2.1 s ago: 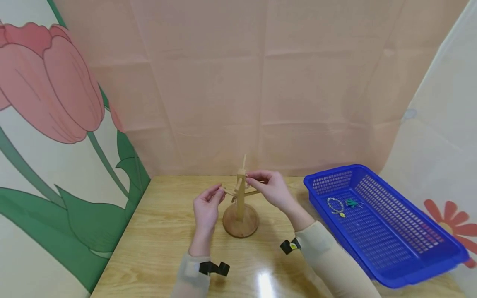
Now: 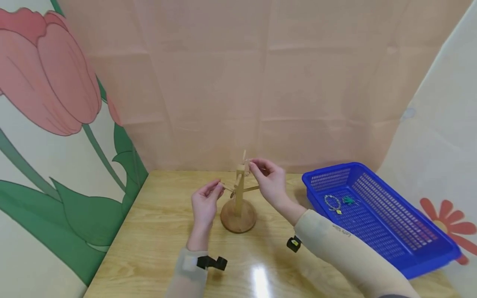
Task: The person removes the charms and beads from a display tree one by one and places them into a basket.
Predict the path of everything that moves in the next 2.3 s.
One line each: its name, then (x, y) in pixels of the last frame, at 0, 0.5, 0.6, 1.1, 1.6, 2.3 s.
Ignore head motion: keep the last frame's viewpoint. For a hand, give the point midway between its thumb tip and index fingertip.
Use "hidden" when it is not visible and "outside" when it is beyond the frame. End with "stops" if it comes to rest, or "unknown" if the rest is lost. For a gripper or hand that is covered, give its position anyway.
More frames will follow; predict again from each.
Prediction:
pale bead bracelet with charm: (245, 167) (247, 158) (246, 157) (247, 153) (248, 152) (264, 154)
right hand: (258, 163) (260, 154) (260, 152) (262, 148) (260, 147) (275, 150)

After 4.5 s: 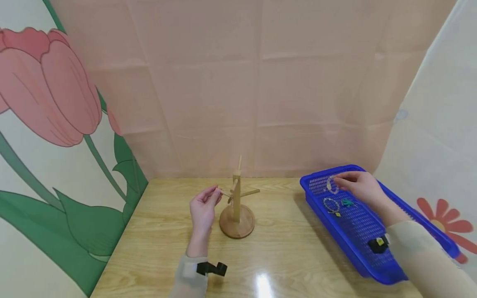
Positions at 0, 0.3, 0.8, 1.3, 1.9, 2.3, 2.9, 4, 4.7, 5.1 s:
pale bead bracelet with charm: (332, 185) (338, 195) (346, 206) (349, 214) stops
left hand: (227, 189) (226, 189) (226, 189) (227, 188) (227, 188) (226, 188) (226, 188) (230, 190) (231, 193) (236, 196)
right hand: (343, 178) (349, 189) (357, 202) (363, 211) (366, 210) (365, 209) (351, 191) (336, 182) (329, 183) (319, 185)

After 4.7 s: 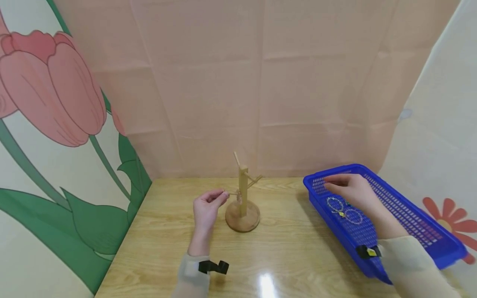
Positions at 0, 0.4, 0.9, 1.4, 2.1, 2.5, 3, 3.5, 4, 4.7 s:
pinkish bead bracelet with shiny charm: (238, 197) (238, 197) (238, 197) (238, 197) (238, 197) (238, 197) (238, 197) (238, 197) (249, 191) (249, 192)
left hand: (234, 192) (239, 195) (242, 197) (244, 199) (246, 200) (249, 202) (253, 203) (242, 191) (236, 162) (238, 164)
right hand: (332, 183) (322, 185) (307, 189) (298, 196) (282, 198) (273, 199) (272, 201) (270, 199) (263, 200) (262, 200)

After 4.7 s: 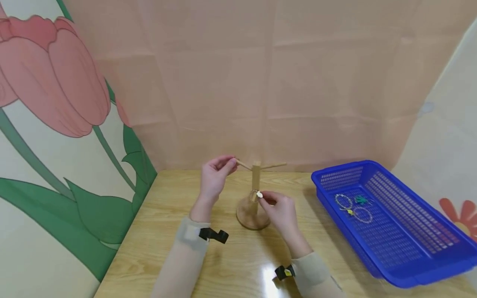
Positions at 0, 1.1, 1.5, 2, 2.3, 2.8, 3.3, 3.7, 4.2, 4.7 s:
pinkish bead bracelet with shiny charm: (256, 197) (257, 201) (258, 204) (258, 205) (257, 205) (260, 205) (264, 202) (284, 198) (311, 188) (342, 185)
right hand: (268, 196) (270, 198) (270, 199) (269, 202) (267, 203) (269, 205) (276, 203) (291, 194) (317, 180) (349, 178)

